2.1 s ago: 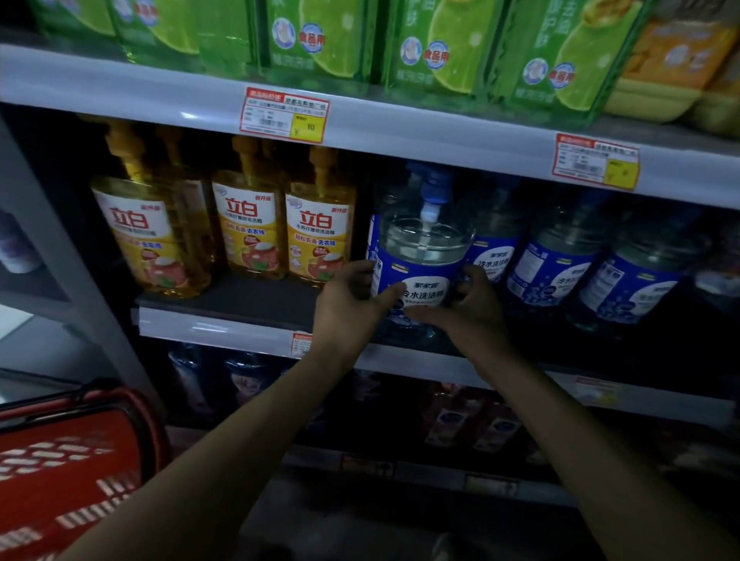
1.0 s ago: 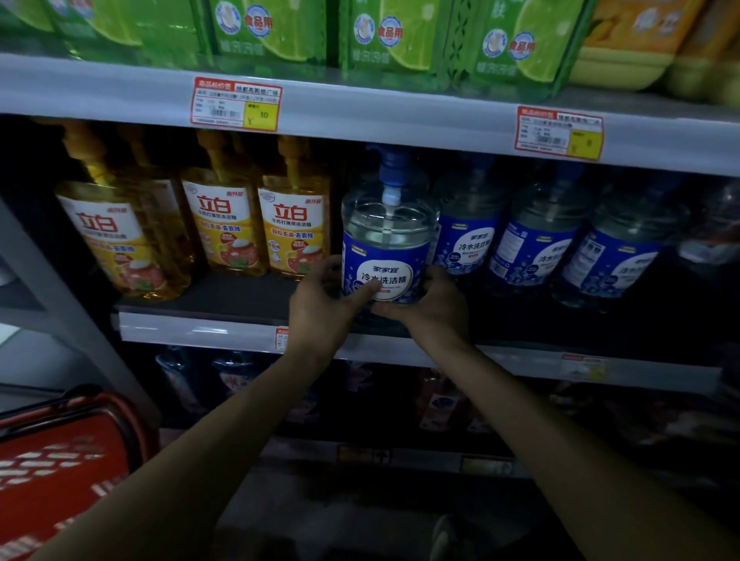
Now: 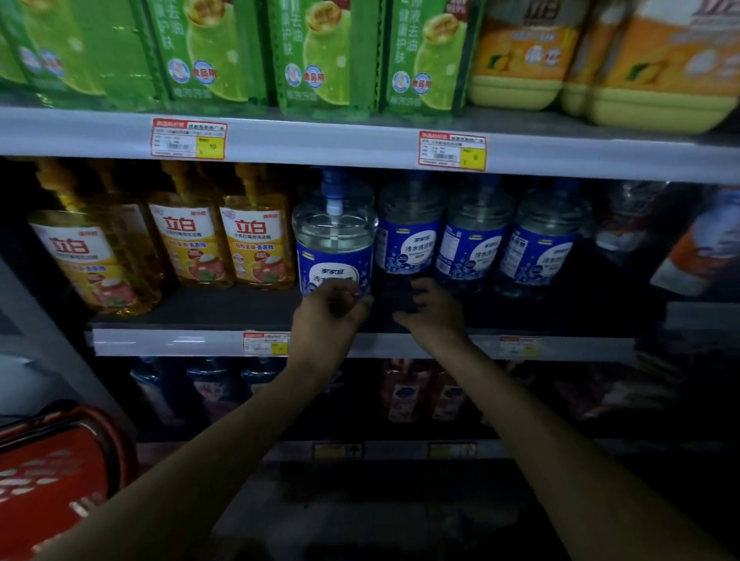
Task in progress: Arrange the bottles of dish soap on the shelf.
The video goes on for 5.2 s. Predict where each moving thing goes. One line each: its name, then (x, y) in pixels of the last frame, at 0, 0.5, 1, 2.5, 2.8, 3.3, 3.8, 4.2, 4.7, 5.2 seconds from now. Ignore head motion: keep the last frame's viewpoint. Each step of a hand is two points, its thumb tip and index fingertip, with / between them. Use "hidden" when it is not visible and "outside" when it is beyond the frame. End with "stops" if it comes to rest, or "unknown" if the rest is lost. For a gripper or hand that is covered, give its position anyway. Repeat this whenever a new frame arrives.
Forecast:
clear pump bottle of dish soap with blue label: (408, 235) (408, 235) (408, 235) (411, 234) (410, 235) (418, 243) (446, 261) (501, 262) (525, 261) (524, 264)
left hand: (366, 298)/(356, 292) (422, 286)/(395, 254) (433, 271)/(419, 248) (425, 260)/(393, 241) (424, 260)/(386, 234) (433, 278)/(396, 241) (440, 300)/(414, 266) (484, 291)/(462, 271) (517, 269)/(488, 262) (495, 295)/(482, 277)
right hand: (392, 314)/(411, 285) (452, 319)/(459, 295) (462, 301)/(461, 270) (426, 239)/(425, 233) (440, 229)/(424, 228) (448, 254)/(433, 249) (458, 280)/(464, 258) (503, 288)/(513, 262) (535, 279)/(541, 256) (529, 299)/(547, 274)

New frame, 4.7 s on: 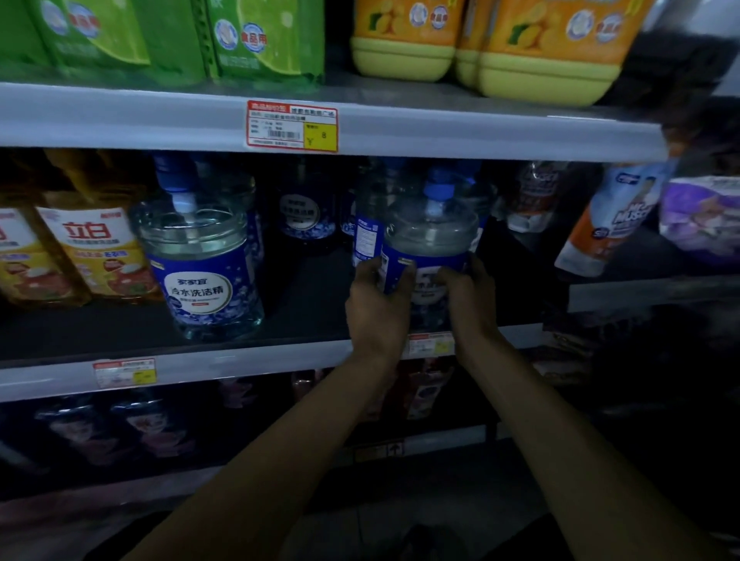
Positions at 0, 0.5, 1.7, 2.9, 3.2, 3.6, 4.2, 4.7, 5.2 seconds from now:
clear pump bottle of dish soap with blue label: (425, 252) (425, 255) (425, 259) (425, 259) (425, 259) (425, 259) (421, 262) (421, 260) (405, 259)
left hand: (412, 264)/(385, 255) (391, 294)/(378, 273) (302, 286)/(296, 261) (292, 296)/(292, 267) (291, 299)/(288, 270) (291, 298)/(278, 270) (369, 270)/(344, 241) (417, 284)/(393, 253) (420, 288)/(378, 249)
right hand: (428, 274)/(441, 246) (428, 295)/(447, 266) (311, 251)/(300, 256) (307, 245)/(324, 244) (285, 264)/(316, 230) (293, 284)/(316, 235) (409, 274)/(433, 245) (417, 313)/(441, 263) (395, 322)/(424, 262)

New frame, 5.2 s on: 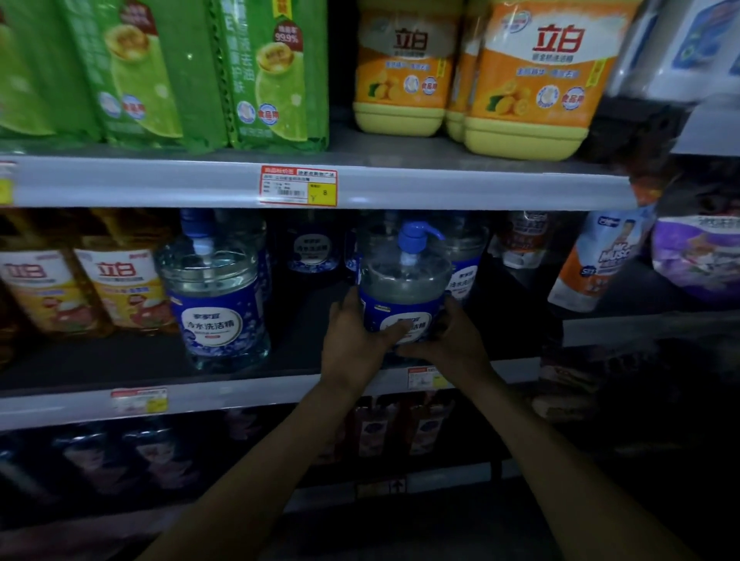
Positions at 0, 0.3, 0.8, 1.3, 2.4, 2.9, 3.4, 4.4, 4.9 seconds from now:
clear pump bottle of dish soap with blue label: (404, 295) (353, 298) (320, 288) (314, 284) (302, 261) stops
clear pump bottle of dish soap with blue label: (370, 243) (370, 243) (370, 243) (370, 243) (370, 243) (370, 243) (370, 243) (385, 264) (385, 263)
left hand: (416, 323)/(378, 286) (365, 325)/(329, 285) (314, 329)/(296, 306) (302, 318)/(282, 301) (314, 285)/(289, 275) (321, 308)/(311, 296) (360, 311)/(344, 298) (402, 295)/(357, 261) (405, 291)/(359, 267)
right hand: (392, 355)/(421, 298) (344, 353)/(376, 294) (309, 338)/(341, 295) (328, 327)/(334, 301) (326, 326)/(328, 274) (353, 337)/(350, 308) (368, 320)/(380, 313) (398, 330)/(397, 307) (405, 330)/(400, 318)

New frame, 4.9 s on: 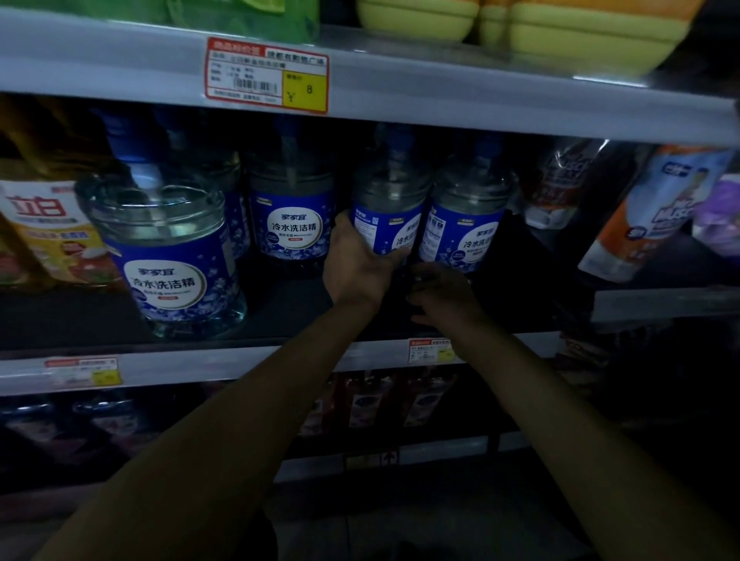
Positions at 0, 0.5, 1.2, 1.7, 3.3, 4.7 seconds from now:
clear pump bottle of dish soap with blue label: (388, 214) (387, 248) (318, 248) (281, 246) stops
left hand: (410, 250)/(356, 218) (404, 296)/(354, 247) (350, 295)/(290, 252) (313, 290)/(249, 248) (374, 277)/(372, 254) (288, 281)/(244, 242)
right hand: (409, 296)/(404, 282) (411, 279)/(405, 245) (363, 291)/(343, 240) (341, 294)/(327, 243) (366, 253)/(383, 226) (318, 289)/(302, 238)

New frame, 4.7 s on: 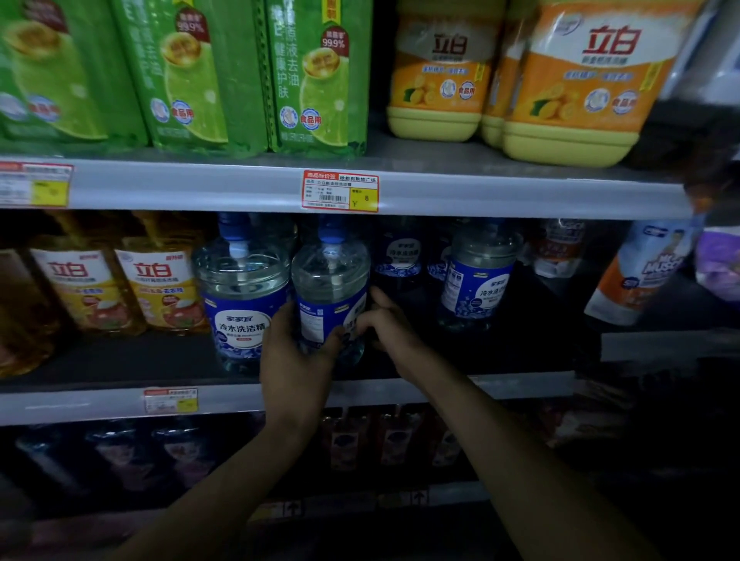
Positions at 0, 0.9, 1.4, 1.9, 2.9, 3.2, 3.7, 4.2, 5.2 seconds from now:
clear pump bottle of dish soap with blue label: (332, 298) (398, 299) (415, 293) (416, 274) (411, 266) (413, 266) stops
clear pump bottle of dish soap with blue label: (478, 278) (478, 278) (478, 278) (478, 278) (478, 278) (478, 278) (478, 278) (479, 275) (446, 296)
left hand: (339, 325)/(305, 294) (409, 323)/(368, 286) (403, 332)/(378, 308) (408, 321)/(391, 295) (414, 314)/(403, 290) (410, 315)/(396, 290) (417, 312)/(401, 284) (469, 319)/(436, 283) (448, 324)/(418, 300)
right hand: (360, 331)/(346, 290) (403, 345)/(421, 293) (431, 347)/(440, 305) (417, 342)/(412, 311) (412, 332)/(419, 291) (413, 330)/(422, 292) (442, 329)/(471, 292) (485, 324)/(505, 298) (457, 338)/(471, 307)

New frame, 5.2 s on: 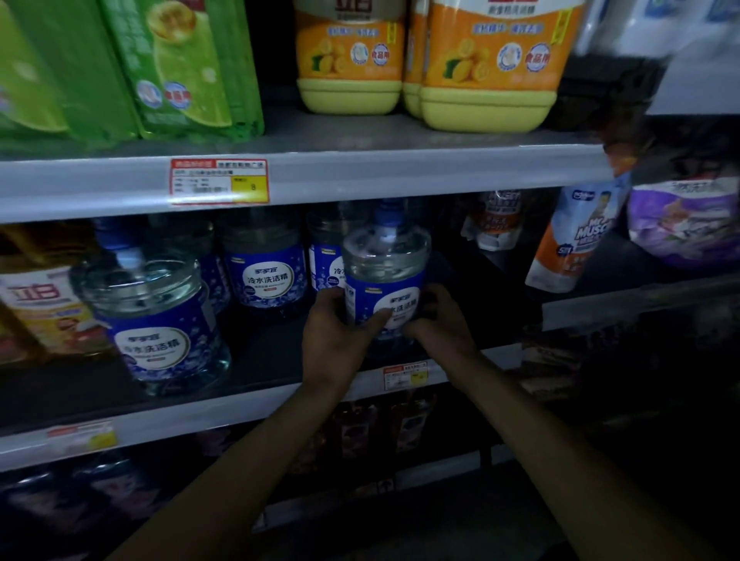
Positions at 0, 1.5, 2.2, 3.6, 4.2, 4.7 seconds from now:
clear pump bottle of dish soap with blue label: (385, 283) (337, 292) stops
left hand: (386, 313)/(354, 292) (446, 302)/(419, 294) (433, 306)/(425, 295) (429, 312)/(422, 300) (395, 324)/(383, 300) (342, 332)/(304, 313)
right hand: (399, 327)/(412, 291) (442, 310)/(441, 292) (412, 292)/(411, 267) (396, 308)/(409, 268) (407, 325)/(418, 275) (369, 349)/(384, 282)

